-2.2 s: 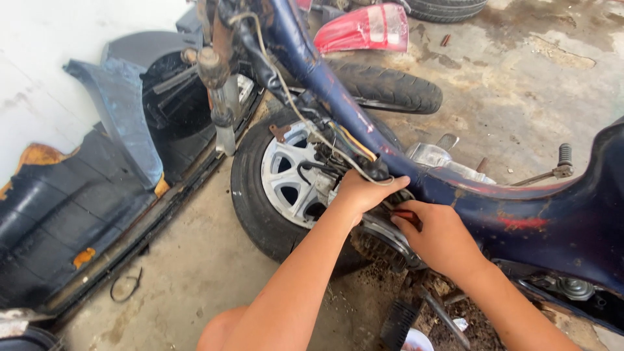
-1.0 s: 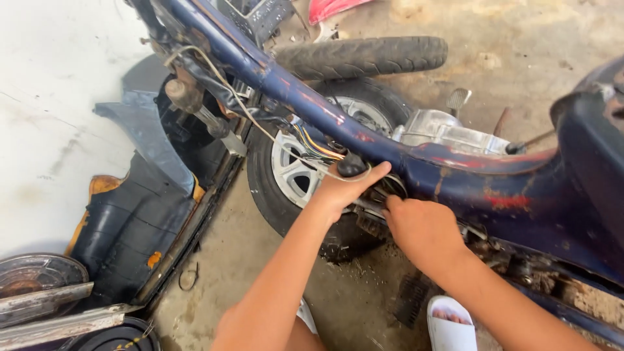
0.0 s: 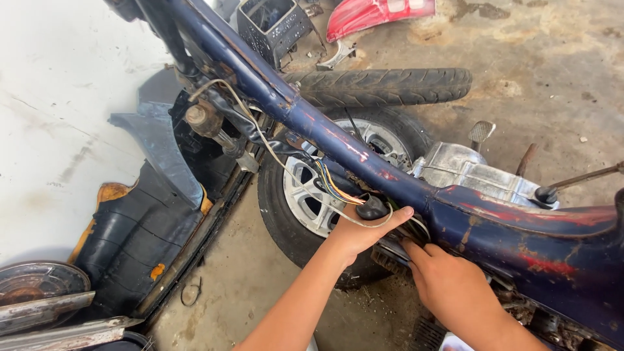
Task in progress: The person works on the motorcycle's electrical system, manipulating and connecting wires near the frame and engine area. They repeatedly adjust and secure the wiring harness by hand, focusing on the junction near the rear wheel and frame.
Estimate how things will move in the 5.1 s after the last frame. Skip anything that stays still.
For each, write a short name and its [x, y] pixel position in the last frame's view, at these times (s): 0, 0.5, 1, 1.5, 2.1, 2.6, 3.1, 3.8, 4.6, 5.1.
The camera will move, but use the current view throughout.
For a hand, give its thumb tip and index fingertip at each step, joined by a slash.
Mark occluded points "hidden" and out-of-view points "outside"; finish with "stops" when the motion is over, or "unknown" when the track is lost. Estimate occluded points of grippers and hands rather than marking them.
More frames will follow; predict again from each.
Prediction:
left hand: [412, 211]/[399, 212] [410, 212]/[390, 218] [415, 215]/[387, 203] [412, 214]/[385, 203] [411, 210]/[392, 207] [412, 211]/[382, 199] [410, 214]/[396, 218] [411, 214]/[398, 216] [413, 215]/[385, 207] [408, 222]/[386, 216]
right hand: [413, 266]/[405, 243] [411, 261]/[409, 253] [408, 254]/[409, 251] [408, 252]/[408, 246] [406, 265]/[404, 247] [413, 247]/[409, 238] [408, 255]/[404, 244] [405, 258]/[403, 246] [392, 242]/[393, 239] [386, 242]/[390, 242]

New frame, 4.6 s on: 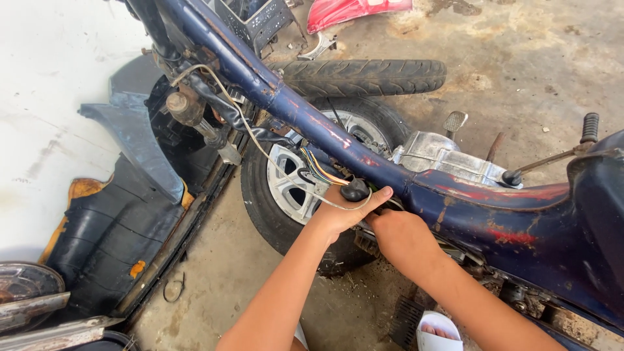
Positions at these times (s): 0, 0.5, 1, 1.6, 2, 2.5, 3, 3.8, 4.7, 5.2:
wiring harness with black rubber boot: [355, 190] [354, 193] [353, 192] [357, 184] [370, 169] [369, 175] [365, 179] [360, 186] [364, 177] [368, 174]
left hand: [394, 195]/[368, 191] [389, 202]/[369, 199] [384, 213]/[357, 193] [357, 192]/[358, 188] [367, 177]/[364, 160] [360, 181]/[359, 163] [355, 187]/[357, 168] [346, 189]/[354, 172] [356, 202]/[351, 201] [357, 210]/[352, 208]
right hand: [374, 225]/[376, 222] [369, 225]/[373, 225] [366, 217]/[370, 213] [368, 204]/[376, 209] [365, 197]/[372, 212] [365, 199]/[363, 196] [362, 199]/[362, 197] [363, 206]/[367, 212] [359, 185]/[345, 168] [359, 186]/[352, 165]

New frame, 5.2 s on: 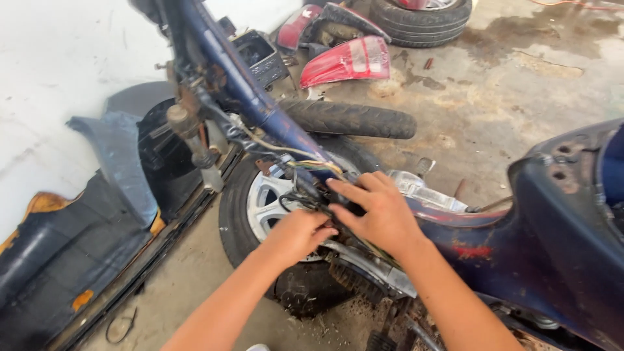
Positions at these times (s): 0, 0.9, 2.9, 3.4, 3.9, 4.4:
red-handled screwdriver: hidden hidden [329, 206] [320, 208] stops
wiring harness with black rubber boot: [343, 196] [344, 205] hidden [359, 201] [344, 201] [345, 203]
left hand: [332, 233]/[327, 232] [338, 241]/[329, 245] [334, 219]/[334, 229] [323, 215]/[321, 224] [320, 223]/[322, 212] [323, 218]/[325, 211]

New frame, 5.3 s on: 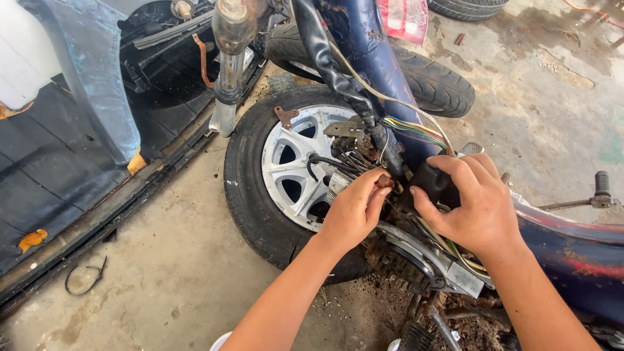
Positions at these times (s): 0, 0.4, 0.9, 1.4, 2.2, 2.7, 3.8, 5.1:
red-handled screwdriver: [383, 182] [393, 188] [394, 200] [393, 200] [381, 181] [384, 198] [382, 195] [377, 196]
left hand: [382, 191]/[385, 174] [394, 199]/[391, 188] [397, 208]/[397, 196] [398, 211]/[398, 197] [386, 194]/[386, 182] [387, 205]/[392, 191] [384, 204]/[389, 189] [384, 205]/[385, 187]

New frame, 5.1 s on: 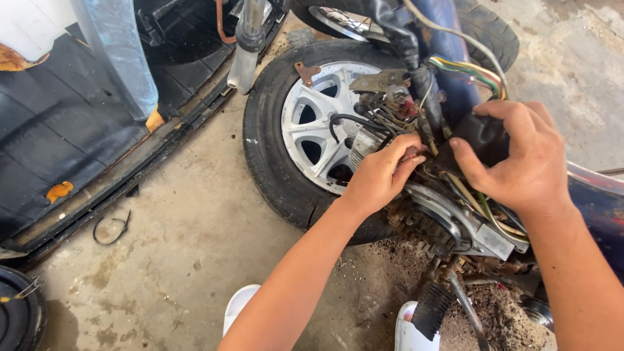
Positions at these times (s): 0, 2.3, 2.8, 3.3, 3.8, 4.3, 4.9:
red-handled screwdriver: [410, 153] [424, 143] [418, 149] [424, 161] [422, 151] [410, 139] [419, 166]
left hand: [418, 162]/[420, 143] [425, 156]/[424, 138] [426, 159]/[422, 143] [431, 167]/[429, 155] [431, 170]/[425, 157] [425, 156]/[417, 145] [428, 178]/[422, 162]

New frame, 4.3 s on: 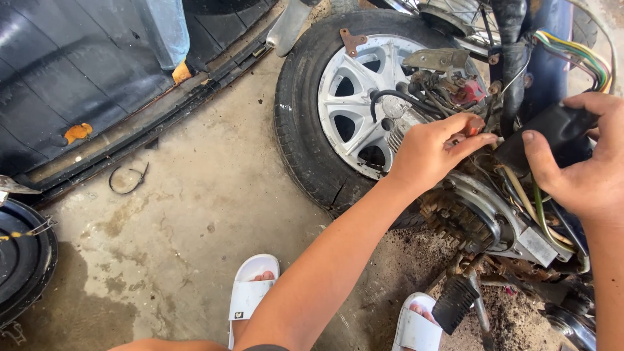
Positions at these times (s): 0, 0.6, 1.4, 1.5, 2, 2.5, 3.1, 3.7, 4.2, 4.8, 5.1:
red-handled screwdriver: [473, 127] [473, 158] [457, 144] [461, 147] [463, 133] [460, 125] [459, 133] [454, 124] [450, 151] [443, 140] [462, 145]
left hand: [489, 147]/[478, 134] [481, 172]/[478, 154] [472, 160]/[458, 154] [476, 158]/[462, 151] [472, 146]/[464, 143] [473, 139]/[470, 134] [470, 149]/[469, 142] [467, 138]/[463, 134] [464, 162]/[465, 150] [455, 153]/[456, 142] [471, 158]/[469, 144]

